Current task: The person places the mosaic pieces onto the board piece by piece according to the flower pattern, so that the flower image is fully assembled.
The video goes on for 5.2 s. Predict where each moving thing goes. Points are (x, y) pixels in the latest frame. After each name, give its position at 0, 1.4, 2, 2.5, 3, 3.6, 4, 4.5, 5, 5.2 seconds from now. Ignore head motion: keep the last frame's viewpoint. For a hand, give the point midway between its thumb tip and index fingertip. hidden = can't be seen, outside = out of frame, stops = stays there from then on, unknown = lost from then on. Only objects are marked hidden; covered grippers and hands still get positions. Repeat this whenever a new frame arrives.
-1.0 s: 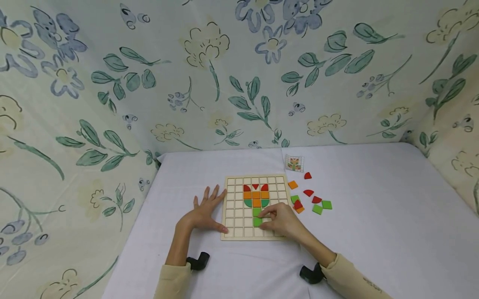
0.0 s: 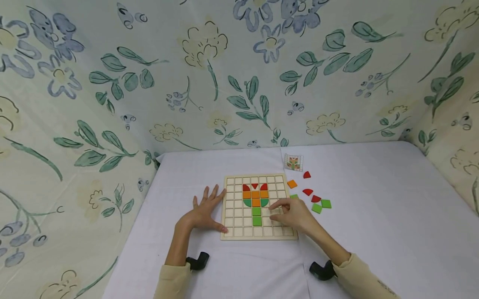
red quarter-circle tile: hidden (296, 203) (286, 203) (269, 208) (267, 211) stops
right hand: (274, 215) (303, 204) (292, 204) (274, 210) (272, 212) (272, 212) (294, 201) (317, 197) (322, 209) (320, 209)

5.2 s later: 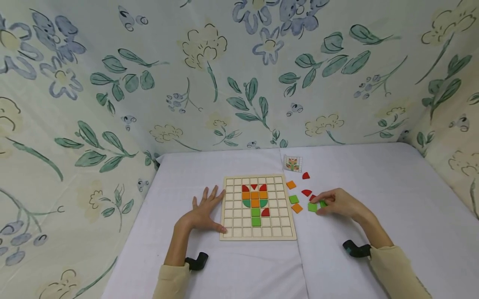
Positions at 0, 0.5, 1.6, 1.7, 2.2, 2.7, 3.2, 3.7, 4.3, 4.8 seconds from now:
green square tile: (312, 207) (310, 203) (275, 211) stops
red quarter-circle tile: (313, 199) (314, 194) (316, 195) (316, 195) (316, 195) (316, 195) (316, 195) (315, 196) (313, 199) (302, 205)
right hand: (318, 210) (317, 206) (282, 212) (282, 212) (280, 212) (290, 207) (317, 200) (321, 197) (319, 200) (307, 205)

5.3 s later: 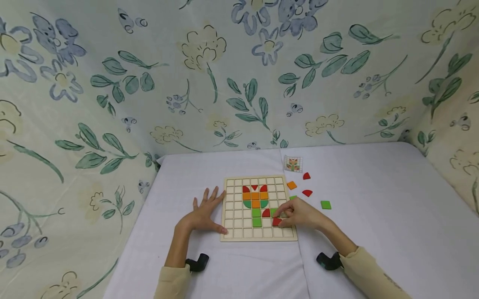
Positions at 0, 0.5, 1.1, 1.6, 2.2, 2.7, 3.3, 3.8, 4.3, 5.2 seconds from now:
orange square tile: (298, 209) (298, 209) (298, 209) (298, 209) (298, 209) (298, 208) (299, 208) (297, 206) (272, 219) (267, 222)
right hand: (280, 223) (280, 222) (281, 220) (308, 208) (308, 209) (304, 210) (306, 211) (303, 207) (278, 221) (273, 223)

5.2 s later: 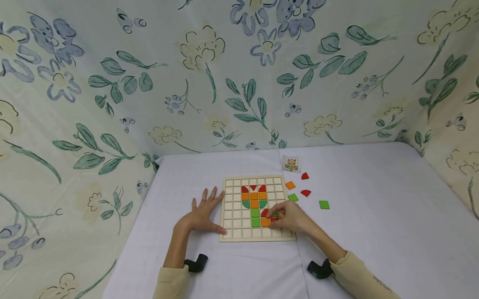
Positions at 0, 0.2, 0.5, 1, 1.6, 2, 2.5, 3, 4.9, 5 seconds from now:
green square tile: (324, 204) (324, 204) (324, 204) (324, 204) (324, 204) (324, 204) (323, 204) (323, 203) (259, 233) (259, 233)
right hand: (272, 223) (272, 223) (285, 208) (307, 196) (315, 196) (319, 200) (328, 206) (329, 204) (266, 237) (265, 236)

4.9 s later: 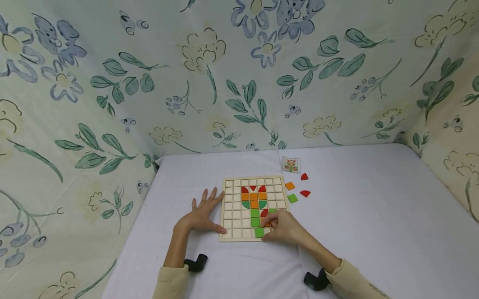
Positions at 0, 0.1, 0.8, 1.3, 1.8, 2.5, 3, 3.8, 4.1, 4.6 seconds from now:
right hand: (265, 237) (265, 236) (263, 234) (262, 234) (260, 234) (304, 194) (314, 194) (310, 195) (311, 195) (301, 198)

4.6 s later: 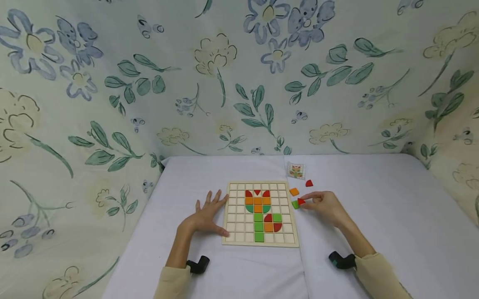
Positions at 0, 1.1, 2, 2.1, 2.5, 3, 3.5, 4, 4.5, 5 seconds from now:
red quarter-circle tile: (301, 201) (251, 217) stops
orange square tile: (294, 192) (294, 192) (294, 192) (294, 192) (294, 192) (294, 192) (295, 191) (296, 193) (283, 193) (251, 226)
right hand: (305, 204) (253, 218) (252, 219) (254, 218) (279, 203) (306, 194) (301, 192) (303, 195) (290, 196) (257, 229)

